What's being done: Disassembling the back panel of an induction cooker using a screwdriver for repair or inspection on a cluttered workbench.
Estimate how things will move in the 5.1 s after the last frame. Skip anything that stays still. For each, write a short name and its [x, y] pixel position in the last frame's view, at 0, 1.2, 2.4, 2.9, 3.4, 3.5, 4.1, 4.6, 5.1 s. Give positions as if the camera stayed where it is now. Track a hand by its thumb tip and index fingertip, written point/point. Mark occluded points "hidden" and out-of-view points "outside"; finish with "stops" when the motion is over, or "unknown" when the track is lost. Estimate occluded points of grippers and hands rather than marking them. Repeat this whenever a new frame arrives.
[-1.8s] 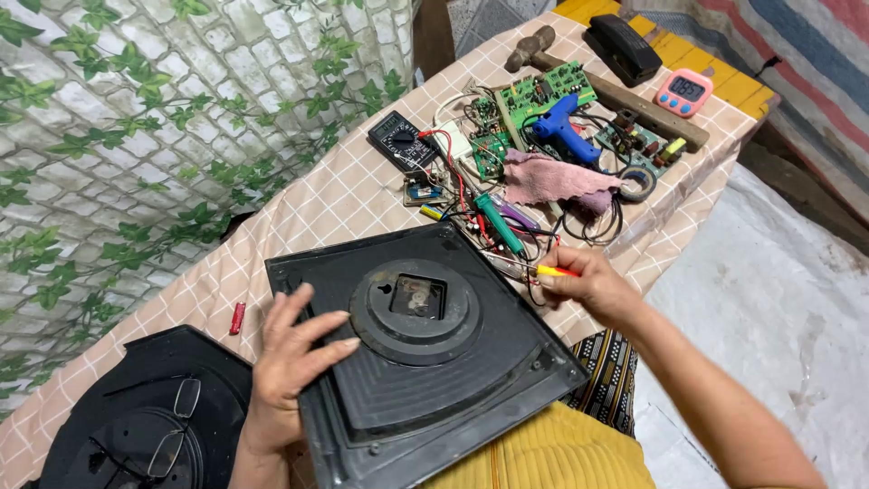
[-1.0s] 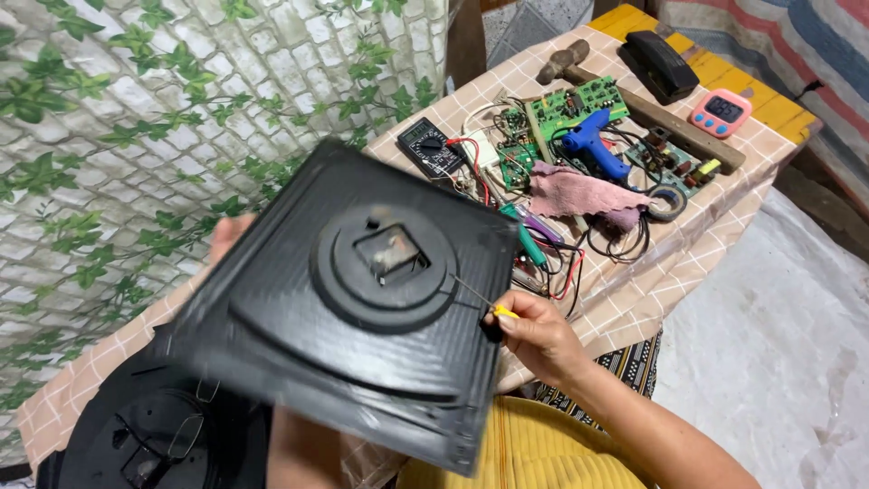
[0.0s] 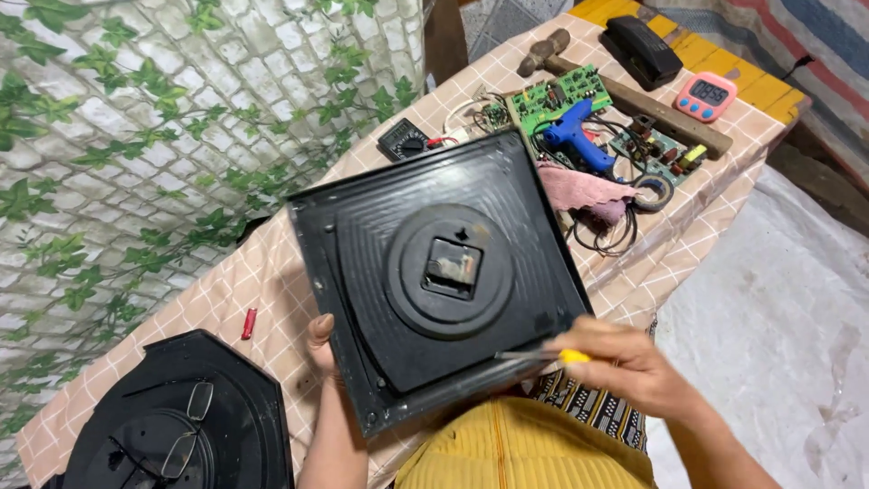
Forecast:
square black plastic panel: [441, 278] [494, 344] [490, 334] [491, 326] [472, 310] [472, 307] stops
yellow and red screwdriver: [559, 356] [522, 334] [515, 338] [503, 337] [483, 325] stops
left hand: [322, 317]/[341, 281] [374, 325]/[386, 306] [390, 324]/[401, 304] [396, 311]/[391, 282] [384, 293]/[370, 265] [384, 291]/[372, 264] [463, 360]/[445, 269] stops
right hand: [571, 369]/[545, 346] [538, 350]/[537, 341] [527, 344]/[521, 340] [518, 352]/[511, 344] [494, 337]/[491, 331] [492, 337]/[489, 332] stops

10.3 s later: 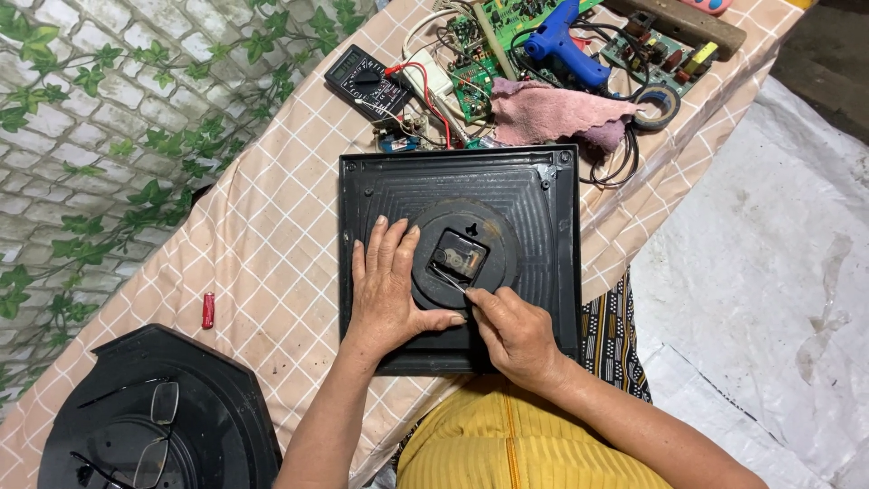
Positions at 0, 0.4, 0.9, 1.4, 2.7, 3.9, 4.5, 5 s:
left hand: [465, 325]/[418, 232] [464, 322]/[418, 230] [465, 323]/[418, 231] [463, 325]/[415, 231] [448, 322]/[421, 235] [449, 321]/[422, 256] stops

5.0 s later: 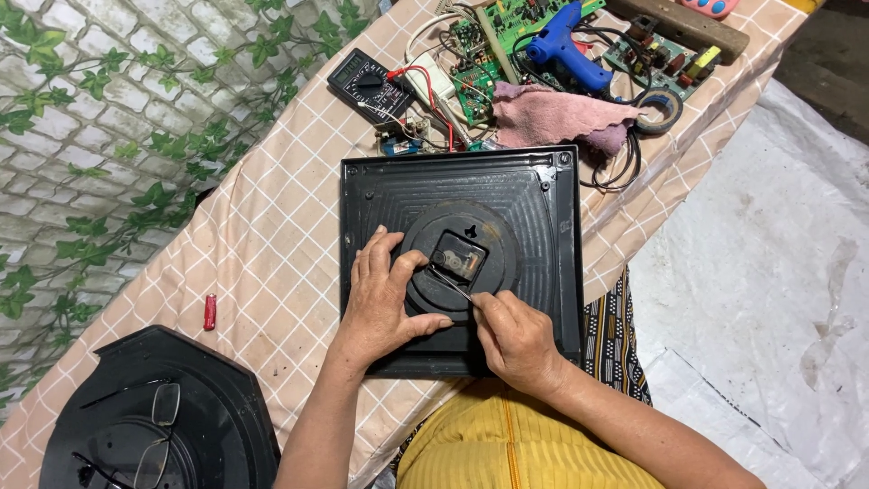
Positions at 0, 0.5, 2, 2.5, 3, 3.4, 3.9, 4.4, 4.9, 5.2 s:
yellow and red screwdriver: [464, 295] [465, 294] [466, 286] [501, 282] [491, 284] [466, 279] [463, 283] [468, 283] [464, 287] [464, 289]
left hand: [451, 324]/[425, 261] [451, 324]/[427, 262] [451, 324]/[423, 262] [455, 324]/[422, 237] [466, 328]/[419, 228] stops
right hand: [480, 309]/[471, 300] [479, 310]/[471, 300] [474, 294]/[478, 290] [507, 291]/[493, 274] [500, 295]/[489, 284] [486, 290]/[476, 281] [481, 296]/[476, 287] [486, 297]/[478, 286] [484, 300]/[475, 290] [482, 305]/[473, 291]

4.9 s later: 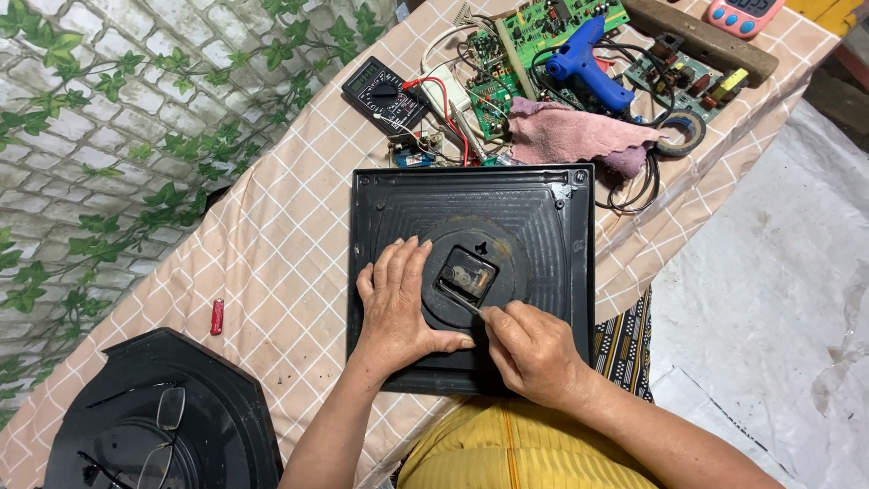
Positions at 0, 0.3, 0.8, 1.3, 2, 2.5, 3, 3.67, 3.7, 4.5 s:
right hand: [492, 322]/[483, 312] [490, 327]/[481, 313] [489, 335]/[481, 311] [486, 345]/[473, 309] [481, 344]/[471, 308] [485, 337]/[472, 304] [490, 324]/[475, 302] stops

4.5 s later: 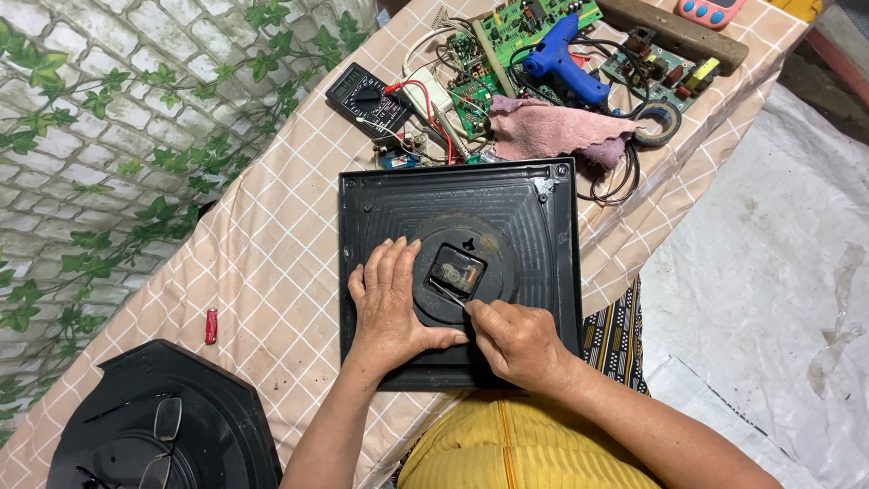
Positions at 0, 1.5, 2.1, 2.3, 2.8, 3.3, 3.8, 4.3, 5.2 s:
yellow and red screwdriver: [460, 303] [461, 303] [460, 303] [461, 303] [461, 302] [463, 297] [458, 291] [466, 298] [493, 257]
right hand: [480, 321]/[469, 313] [479, 316]/[470, 311] [479, 318]/[469, 313] [480, 318]/[468, 311] [479, 316]/[469, 310] [477, 315]/[473, 306] [481, 307]/[472, 292] [478, 320]/[476, 306] [504, 259]/[486, 224]

